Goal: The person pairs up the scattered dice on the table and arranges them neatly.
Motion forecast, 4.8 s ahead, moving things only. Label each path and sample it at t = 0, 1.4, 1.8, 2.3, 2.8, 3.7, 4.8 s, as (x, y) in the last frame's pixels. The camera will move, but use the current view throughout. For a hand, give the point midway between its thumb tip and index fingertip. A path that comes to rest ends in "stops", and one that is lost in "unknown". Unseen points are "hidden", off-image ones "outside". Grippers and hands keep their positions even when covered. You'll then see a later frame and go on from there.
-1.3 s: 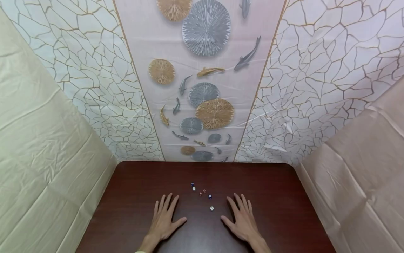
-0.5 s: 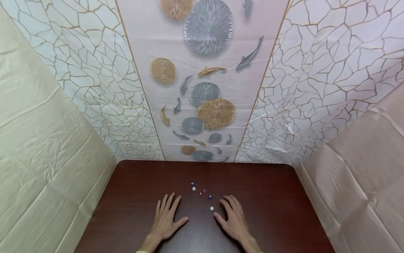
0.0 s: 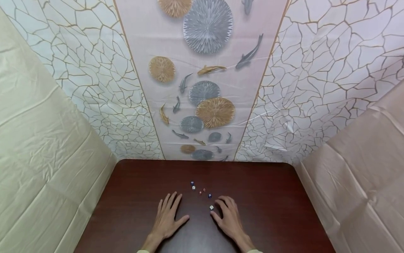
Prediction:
white die: (211, 207) (212, 207) (212, 207) (213, 207) (213, 209) (208, 216) (208, 219)
left hand: (189, 203) (189, 204) (190, 203) (192, 200) (193, 194) (196, 188) (197, 188)
right hand: (217, 205) (216, 207) (217, 207) (217, 207) (217, 208) (212, 215) (212, 218)

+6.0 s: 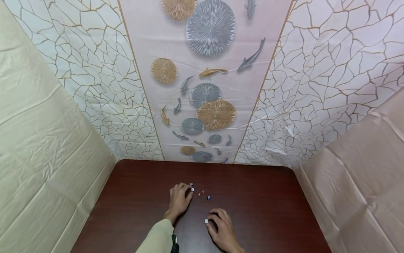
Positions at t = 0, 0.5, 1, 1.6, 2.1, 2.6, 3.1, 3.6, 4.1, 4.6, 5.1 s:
white die: (193, 189) (193, 190) (193, 190) (190, 191) (188, 199) (193, 209) (199, 217) (203, 221) stops
left hand: (197, 189) (197, 189) (197, 189) (194, 191) (192, 198) (198, 209) (203, 217) (207, 220) stops

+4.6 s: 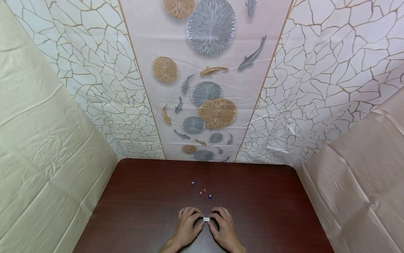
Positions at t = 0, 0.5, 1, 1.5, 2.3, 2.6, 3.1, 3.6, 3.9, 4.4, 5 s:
blue die: (210, 196) (210, 196) (210, 196) (210, 196) (210, 196) (210, 196) (210, 196) (211, 195) (213, 196) (211, 201) (209, 208)
right hand: (212, 219) (212, 218) (212, 218) (215, 214) (217, 197) (216, 195) (214, 195) (215, 194) (216, 194) (215, 200) (213, 206)

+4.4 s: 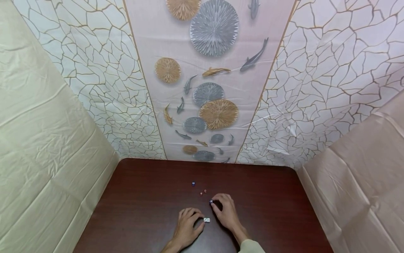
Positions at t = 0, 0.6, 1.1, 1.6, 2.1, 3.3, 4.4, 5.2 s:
blue die: (211, 202) (209, 208) stops
left hand: (208, 219) (209, 219) (209, 219) (209, 219) (209, 219) (198, 198) (196, 183) (198, 183)
right hand: (215, 201) (213, 207) stops

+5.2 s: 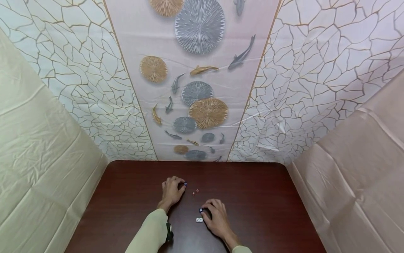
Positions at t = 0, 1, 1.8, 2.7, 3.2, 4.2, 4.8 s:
blue die: (186, 183) (183, 194) (195, 208) stops
left hand: (190, 183) (187, 194) (199, 208) stops

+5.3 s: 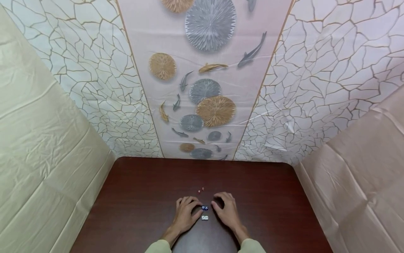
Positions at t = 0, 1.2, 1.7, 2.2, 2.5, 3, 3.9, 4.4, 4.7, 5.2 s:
small red die: (203, 188) (203, 188) (202, 188) (203, 188) (203, 188) (206, 190) (207, 197) stops
right hand: (217, 197) (207, 187) (206, 187) (206, 187) (207, 187) (209, 189) (210, 197) stops

